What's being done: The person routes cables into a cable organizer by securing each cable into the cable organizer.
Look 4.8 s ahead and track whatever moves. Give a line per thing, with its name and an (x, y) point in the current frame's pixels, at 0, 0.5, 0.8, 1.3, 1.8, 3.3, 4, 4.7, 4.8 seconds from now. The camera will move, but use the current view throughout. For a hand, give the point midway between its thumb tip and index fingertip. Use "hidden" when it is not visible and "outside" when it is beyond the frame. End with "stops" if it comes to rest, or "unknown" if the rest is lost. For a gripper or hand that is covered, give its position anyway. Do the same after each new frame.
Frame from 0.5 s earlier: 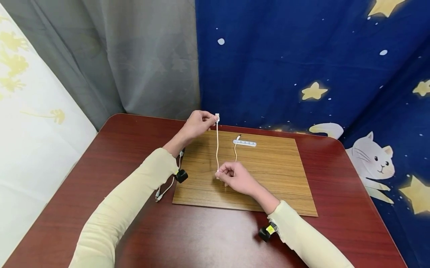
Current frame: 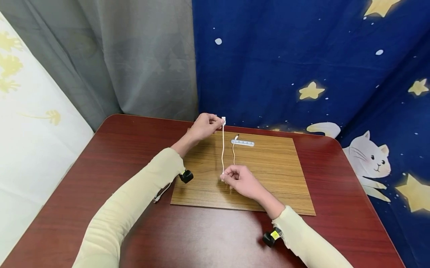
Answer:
white USB cable: (223, 150) (225, 150) (228, 150) (232, 151) (236, 153) (240, 156) stops
left hand: (220, 123) (221, 124) (224, 124) (229, 126) (233, 129) (237, 135) stops
right hand: (218, 180) (221, 180) (224, 179) (226, 180) (230, 181) (237, 181) stops

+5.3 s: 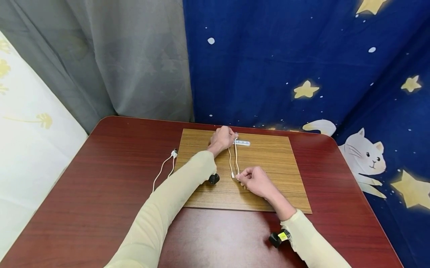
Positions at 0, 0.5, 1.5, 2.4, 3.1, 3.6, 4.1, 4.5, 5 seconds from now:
left hand: (232, 137) (231, 136) (232, 137) (232, 137) (232, 137) (231, 135) (228, 133) (224, 134) (216, 137)
right hand: (235, 180) (233, 180) (234, 180) (234, 181) (233, 181) (233, 181) (233, 181) (232, 172) (226, 166)

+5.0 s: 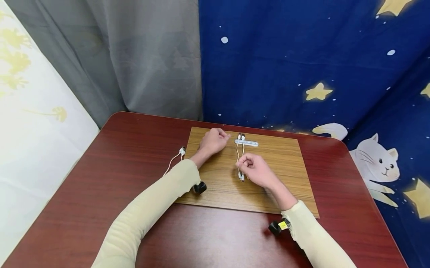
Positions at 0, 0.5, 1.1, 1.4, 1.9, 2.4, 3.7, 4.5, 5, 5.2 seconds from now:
white USB cable: (169, 166) (169, 166) (169, 166) (169, 166) (169, 166) (167, 169) (165, 163) (172, 148) (181, 141) (183, 140)
left hand: (225, 137) (210, 141) (190, 144) (183, 143) (174, 145) (175, 149) (172, 143) (177, 129) (183, 119) (185, 118)
right hand: (234, 167) (229, 171) (223, 174) (221, 175) (209, 178) (204, 179) (201, 177) (200, 173) (189, 168) (182, 166)

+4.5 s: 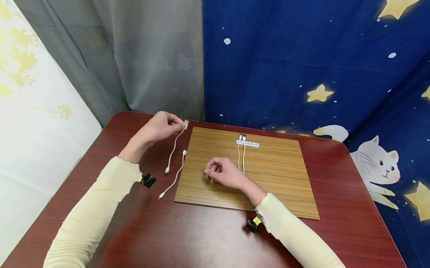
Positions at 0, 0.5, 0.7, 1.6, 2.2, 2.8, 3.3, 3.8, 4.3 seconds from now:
white USB cable: (174, 147) (183, 140) (185, 140) (194, 141) (205, 142) (219, 146) (226, 147) (230, 149) (236, 150)
left hand: (179, 128) (186, 119) (188, 118) (194, 116) (204, 117) (215, 120) (223, 122) (226, 124) (232, 124)
right hand: (202, 172) (191, 167) (184, 166) (182, 171) (197, 173) (214, 177) (221, 178) (226, 179) (231, 178)

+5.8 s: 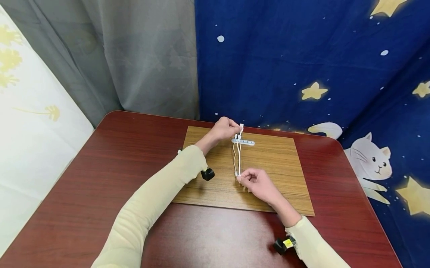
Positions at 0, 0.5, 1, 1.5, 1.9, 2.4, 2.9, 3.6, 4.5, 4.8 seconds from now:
right hand: (235, 182) (236, 181) (238, 180) (239, 179) (240, 179) (240, 179) (241, 178) (241, 177) (245, 178) (245, 178)

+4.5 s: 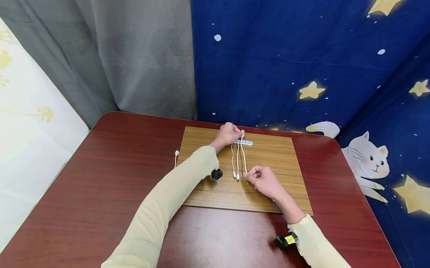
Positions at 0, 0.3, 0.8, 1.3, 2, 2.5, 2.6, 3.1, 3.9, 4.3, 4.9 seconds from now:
left hand: (238, 135) (239, 135) (237, 136) (238, 136) (236, 137) (237, 137) (237, 137) (236, 137) (236, 137) (235, 131) (221, 130)
right hand: (243, 178) (243, 178) (242, 178) (242, 177) (241, 179) (240, 180) (240, 180) (241, 180) (239, 180) (240, 178) (233, 169)

